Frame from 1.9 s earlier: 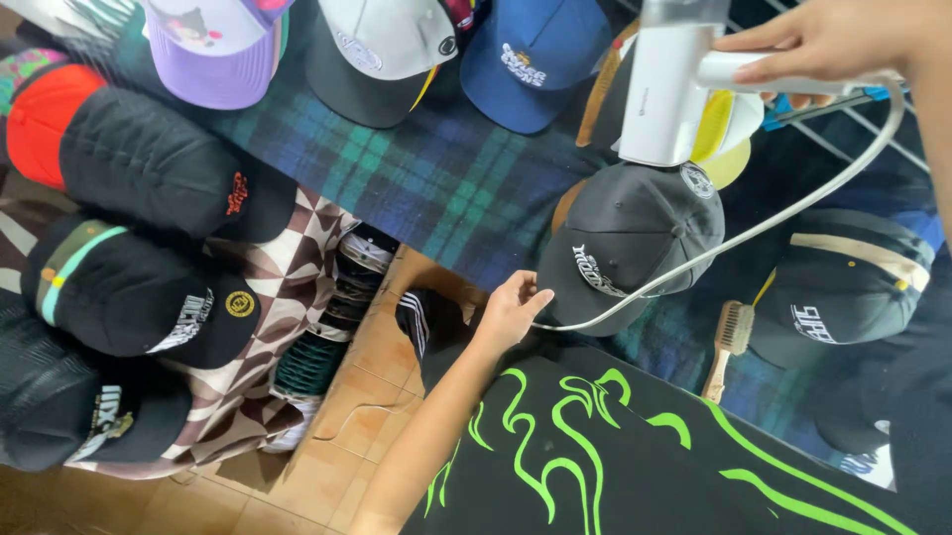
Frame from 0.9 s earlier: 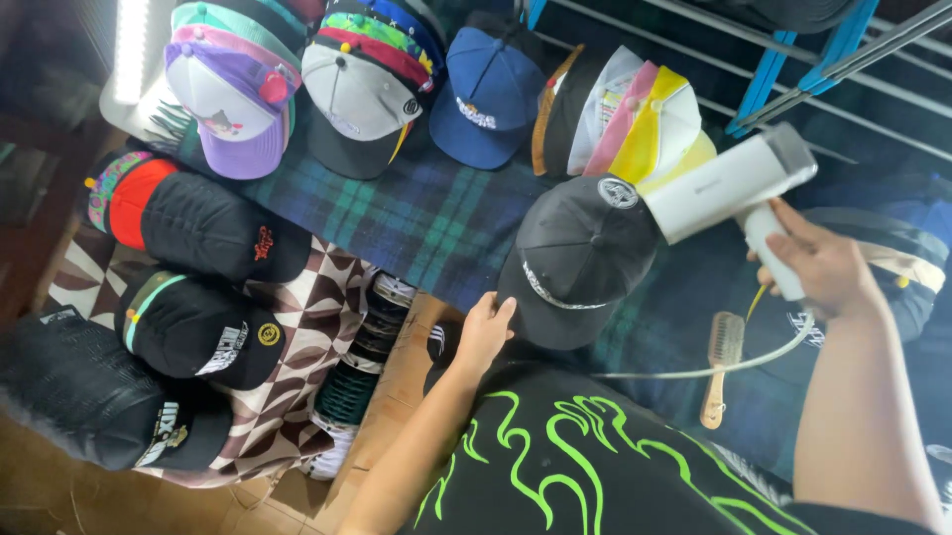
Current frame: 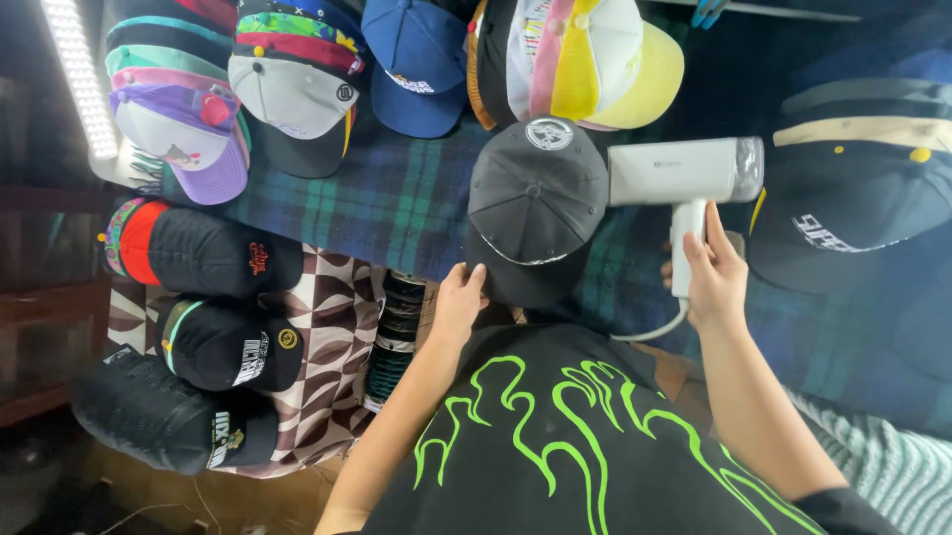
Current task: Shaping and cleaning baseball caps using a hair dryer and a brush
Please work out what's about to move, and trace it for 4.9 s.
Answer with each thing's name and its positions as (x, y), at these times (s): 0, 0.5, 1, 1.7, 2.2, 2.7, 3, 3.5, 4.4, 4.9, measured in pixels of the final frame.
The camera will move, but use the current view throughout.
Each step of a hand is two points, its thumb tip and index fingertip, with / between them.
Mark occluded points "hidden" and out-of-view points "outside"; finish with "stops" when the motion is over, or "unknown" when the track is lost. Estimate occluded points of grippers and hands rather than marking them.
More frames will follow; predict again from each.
white handheld steamer: (686, 178) (689, 192) (679, 228) (502, 114) (504, 127) (488, 250) (592, 253) (637, 290) (518, 327) (442, 274)
dark gray Moonrock cap: (535, 208) (535, 206) (537, 210) (515, 228) (517, 221) (527, 196) (529, 209) (535, 210) stops
left hand: (480, 267)/(480, 268) (480, 268)/(481, 271) (486, 268)/(483, 266) (458, 279)/(468, 277) (449, 280)/(463, 268) (479, 259)/(478, 262) (474, 263)/(476, 264) (471, 264)/(472, 265) (472, 259)/(468, 258) (465, 265)/(456, 270)
right hand: (689, 235)/(712, 208) (685, 248)/(713, 221) (659, 300)/(700, 272) (525, 197)/(525, 147) (513, 225)/(513, 171) (481, 311)/(511, 279) (550, 316)/(596, 306) (587, 325)/(596, 321) (450, 329)/(470, 328) (449, 316)/(459, 296)

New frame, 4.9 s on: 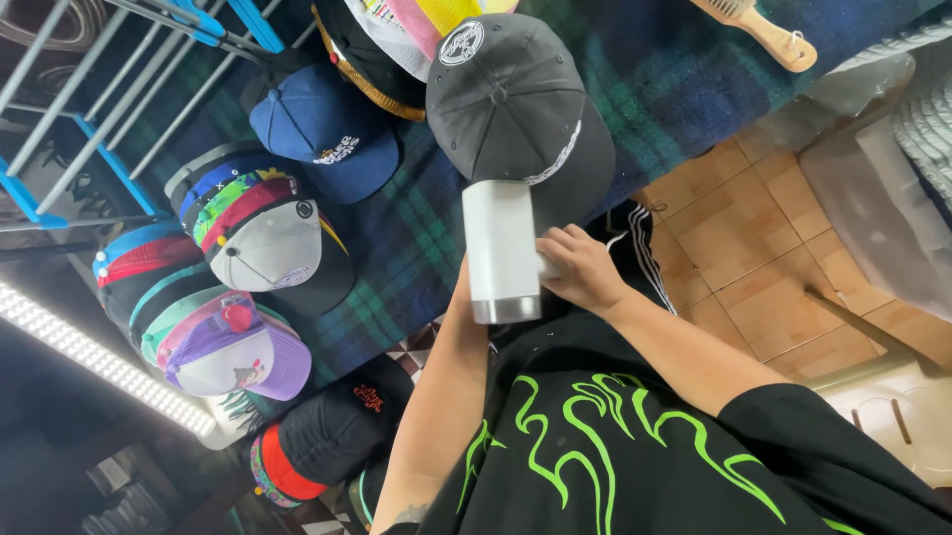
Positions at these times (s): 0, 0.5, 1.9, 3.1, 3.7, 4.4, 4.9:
white handheld steamer: (503, 253) (573, 245) (640, 93) (455, 252) (625, 180) (682, 19) outside
dark gray Moonrock cap: (518, 116) (513, 113) (509, 120) (516, 117) (512, 118) (515, 131) (513, 138)
left hand: (512, 225)/(510, 236) (511, 225)/(511, 230) (496, 200)/(521, 191) (479, 231)/(534, 209) (492, 210)/(531, 210) (523, 223)/(536, 228) (518, 188)/(505, 185)
right hand: (544, 279)/(534, 253) (607, 283)/(603, 254) (636, 154)/(642, 143) (516, 287)/(513, 246) (634, 243)/(666, 227) (694, 92)/(692, 84) (619, 22)/(603, 44)

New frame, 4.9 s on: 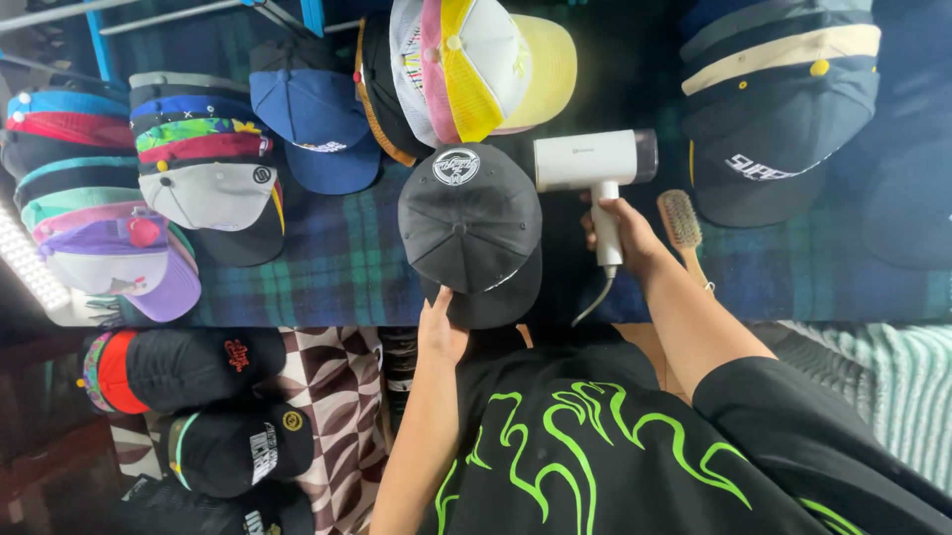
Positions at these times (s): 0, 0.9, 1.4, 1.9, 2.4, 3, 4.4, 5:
dark gray Moonrock cap: (472, 233) (473, 229) (445, 220) (414, 310) (425, 358) (576, 314) (621, 405) (677, 386)
left hand: (451, 278)/(445, 265) (423, 278)/(410, 254) (378, 285)/(345, 235) (319, 296)/(337, 321) (316, 360)/(314, 392) (488, 373)/(500, 355) (585, 444)/(589, 417) (598, 467)/(606, 387)
right hand: (599, 200)/(583, 202) (543, 286)/(540, 264) (559, 261)/(561, 222) (520, 286)/(525, 317) (555, 346)/(558, 351) (726, 410)/(699, 353) (695, 363)/(716, 336) (765, 380)/(799, 364)

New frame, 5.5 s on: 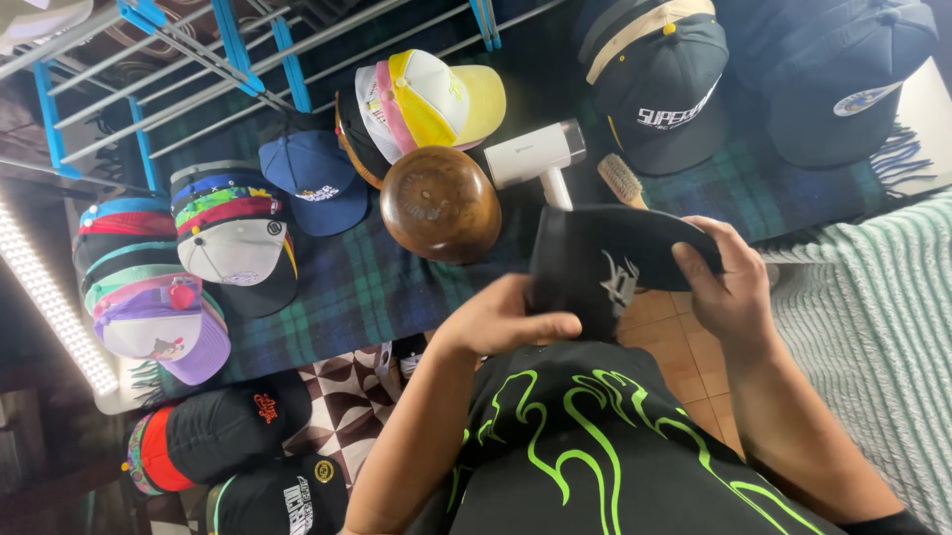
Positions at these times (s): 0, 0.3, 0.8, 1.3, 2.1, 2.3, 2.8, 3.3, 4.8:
dark gray Moonrock cap: (610, 270) (621, 255) (579, 294) (544, 253) (598, 260) (652, 255) (796, 172) (810, 161) (848, 102)
black cap with white Super lettering: (665, 97) (665, 97) (665, 97) (665, 97) (665, 97) (665, 97) (665, 97) (662, 97) (688, 80)
left hand: (576, 328)/(566, 324) (536, 315)/(584, 254) (491, 335)/(514, 312) (456, 300)/(470, 240) (520, 253)/(534, 252) (570, 250)/(588, 251) (686, 132)/(643, 170) (664, 140)/(641, 173) (682, 135)/(670, 133)
right hand: (676, 246)/(683, 220) (699, 226)/(697, 205) (634, 314)/(642, 305) (602, 284)/(605, 289) (649, 299)/(629, 288) (690, 279)/(682, 267) (848, 200)/(835, 194) (900, 190)/(863, 181) outside/(935, 93)

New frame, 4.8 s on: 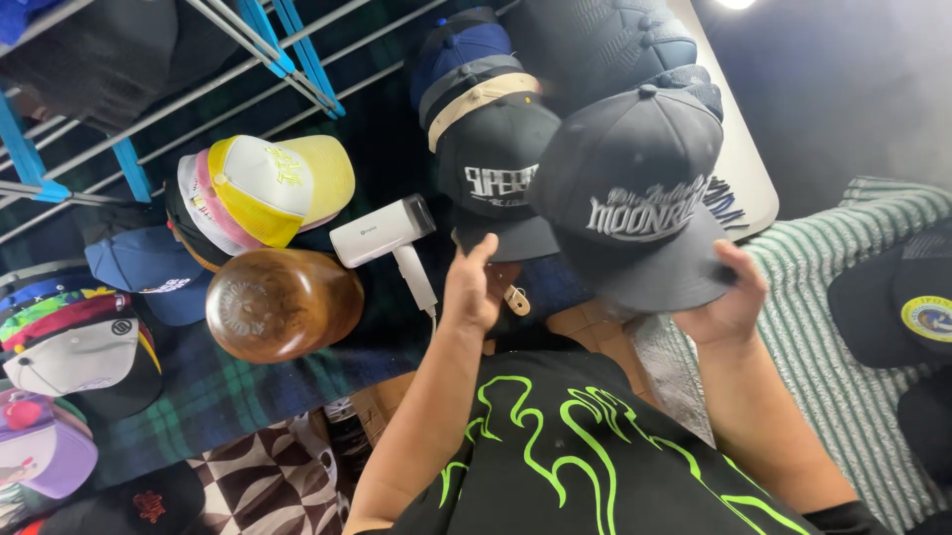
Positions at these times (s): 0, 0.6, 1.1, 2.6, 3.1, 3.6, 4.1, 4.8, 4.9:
dark gray Moonrock cap: (637, 196) (595, 191) (553, 216) (520, 196) (514, 191) (521, 197) stops
black cap with white Super lettering: (498, 175) (515, 189) (518, 166) (502, 139) (496, 139) (496, 139) hidden hidden hidden
blue Cayler & Sons cap: (149, 270) (149, 270) (149, 270) (149, 270) (149, 270) (149, 270) (149, 270) (140, 266) (95, 278)
left hand: (492, 235)/(486, 229) (560, 308)/(563, 248) (545, 263)/(527, 253) (467, 205)/(443, 186) (470, 201)/(452, 191) (391, 346)/(391, 319) (175, 354)/(178, 337) (134, 313)/(144, 308) (97, 324)/(104, 317)
right hand: (718, 243)/(688, 205) (633, 224)/(636, 214) (600, 231)/(620, 216) (570, 212)/(579, 182) (532, 185)/(556, 145) (530, 309)/(524, 294) (191, 372)/(180, 349) (192, 287)/(215, 271) (170, 294)/(178, 281)

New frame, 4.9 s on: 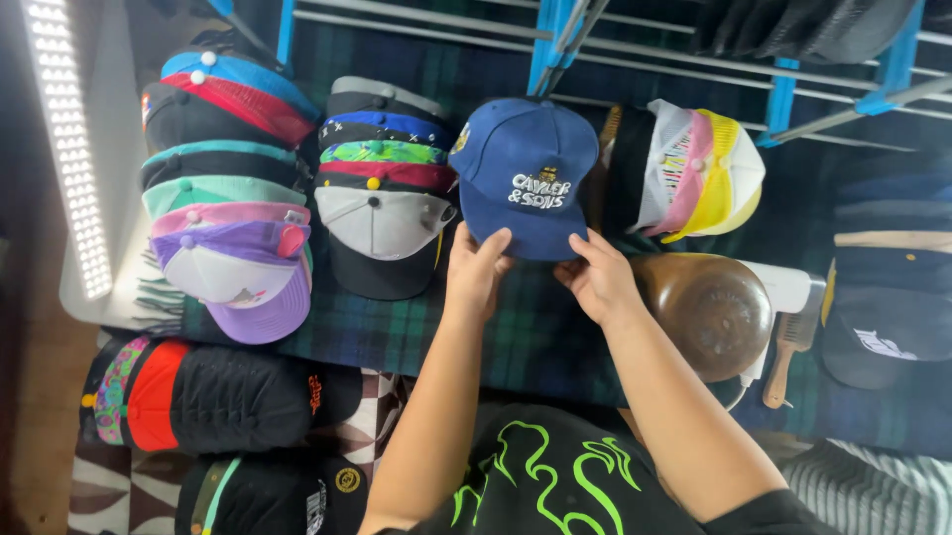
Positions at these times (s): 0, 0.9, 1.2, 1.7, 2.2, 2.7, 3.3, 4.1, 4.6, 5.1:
blue Cayler & Sons cap: (527, 175) (845, 333) outside (934, 408) (883, 378) (866, 378) outside outside outside (771, 335)
left hand: (509, 228)/(492, 215) (843, 393)/(861, 373) (914, 410)/(919, 396) (942, 418)/(929, 409) (746, 351)/(728, 353) (748, 357)/(724, 369) outside outside outside/(933, 360) (726, 379)/(683, 347)
right hand: (569, 234)/(570, 221) (906, 372)/(915, 393) outside outside/(931, 407) outside outside outside outside outside (832, 499)/(807, 446)

